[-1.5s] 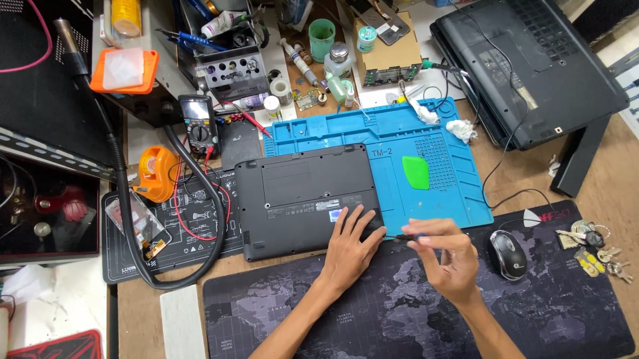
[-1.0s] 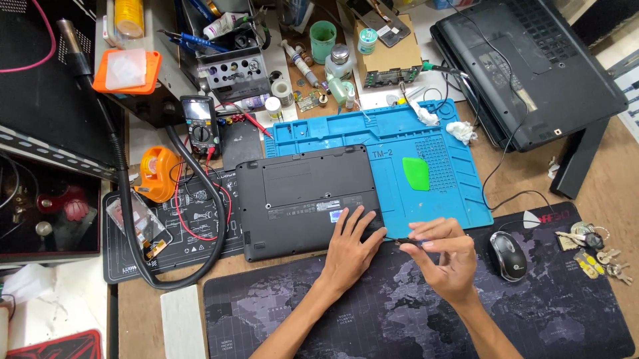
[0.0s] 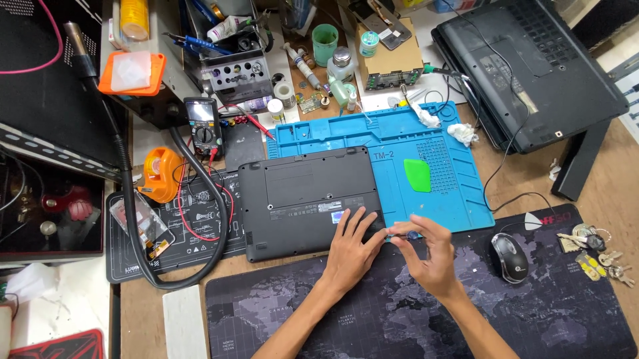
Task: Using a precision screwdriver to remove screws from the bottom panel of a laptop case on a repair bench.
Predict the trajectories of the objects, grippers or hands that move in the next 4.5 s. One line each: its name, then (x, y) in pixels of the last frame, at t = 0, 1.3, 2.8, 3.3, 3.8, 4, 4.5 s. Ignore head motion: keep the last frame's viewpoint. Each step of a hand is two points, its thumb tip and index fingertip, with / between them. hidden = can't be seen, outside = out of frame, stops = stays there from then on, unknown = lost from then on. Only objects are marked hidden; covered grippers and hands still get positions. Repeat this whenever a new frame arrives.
black-handled precision screwdriver: (405, 235) (387, 157) stops
left hand: (382, 239)/(386, 229) (385, 238)/(386, 231) (343, 198)/(342, 191) (285, 142)/(287, 136) stops
right hand: (395, 241)/(410, 217) (396, 163)/(393, 160) (400, 164)/(400, 164) (395, 166)/(397, 164) stops

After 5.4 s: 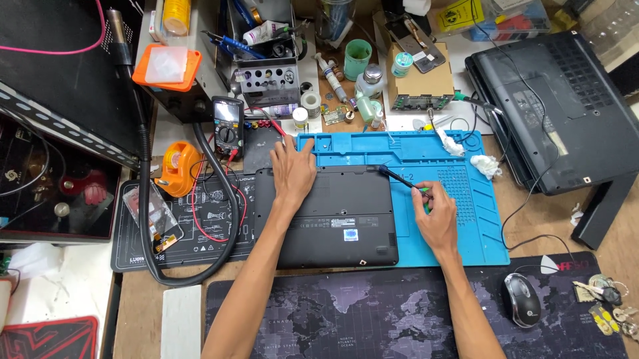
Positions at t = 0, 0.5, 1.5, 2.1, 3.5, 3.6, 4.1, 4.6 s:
black-handled precision screwdriver: (407, 183) (408, 184) (414, 185) (441, 192) (357, 187) stops
left hand: (305, 155)/(311, 148) (305, 151)/(306, 148) (308, 147)/(301, 154) (302, 175)/(297, 181) (303, 195)/(299, 202) stops
right hand: (414, 189)/(416, 190) (415, 190)/(417, 189) (418, 191)/(417, 183) (433, 188)/(439, 191) (372, 182)/(375, 176) stops

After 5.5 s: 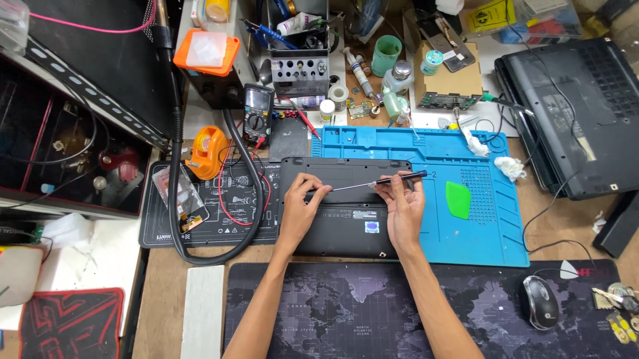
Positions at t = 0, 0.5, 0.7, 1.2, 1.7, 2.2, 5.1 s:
black-handled precision screwdriver: (381, 182) (381, 182) (381, 181) (383, 174) (311, 136) (281, 134) (271, 132)
left hand: (329, 185)/(325, 196) (330, 185)/(326, 195) (331, 186)/(327, 192) (286, 173)/(288, 165) (277, 166)/(276, 147) (274, 164)/(278, 147) (278, 138)/(282, 135)
right hand: (397, 177)/(400, 172) (396, 177)/(401, 173) (396, 176)/(400, 172) (399, 167)/(401, 164) (319, 132)/(323, 117) (282, 135)/(275, 120) unknown

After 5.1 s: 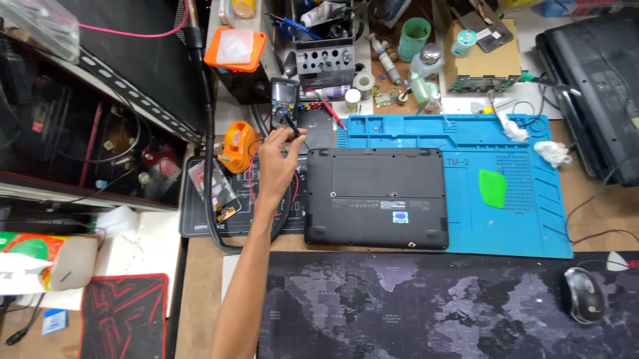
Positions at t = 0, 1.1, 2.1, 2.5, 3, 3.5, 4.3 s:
black-handled precision screwdriver: (296, 131) (300, 132) (302, 133) (298, 130) (296, 135) (370, 136) (427, 161)
left hand: (302, 136)/(306, 133) (299, 136)/(313, 137) (311, 160)/(310, 151) (309, 159)/(308, 156) (307, 162)/(308, 159) (310, 160)/(311, 156) (336, 145)/(337, 142)

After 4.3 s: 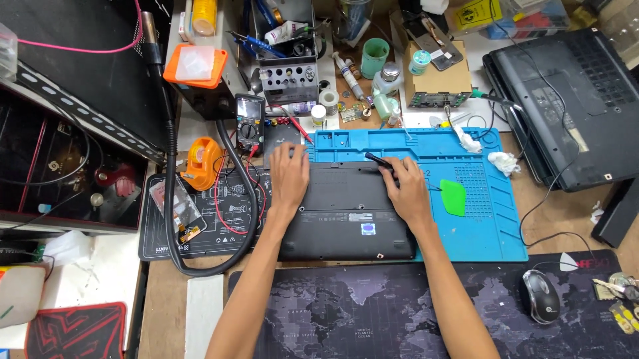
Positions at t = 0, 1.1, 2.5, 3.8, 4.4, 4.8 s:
black-handled precision screwdriver: (392, 169) (392, 169) (395, 167) (368, 170) stops
left hand: (305, 155)/(306, 153) (316, 150)/(319, 145) (317, 169)/(318, 175) (307, 183)/(311, 183) stops
right hand: (383, 168)/(381, 164) (385, 169)/(381, 164) (388, 166)/(383, 159) (387, 165)/(394, 161) stops

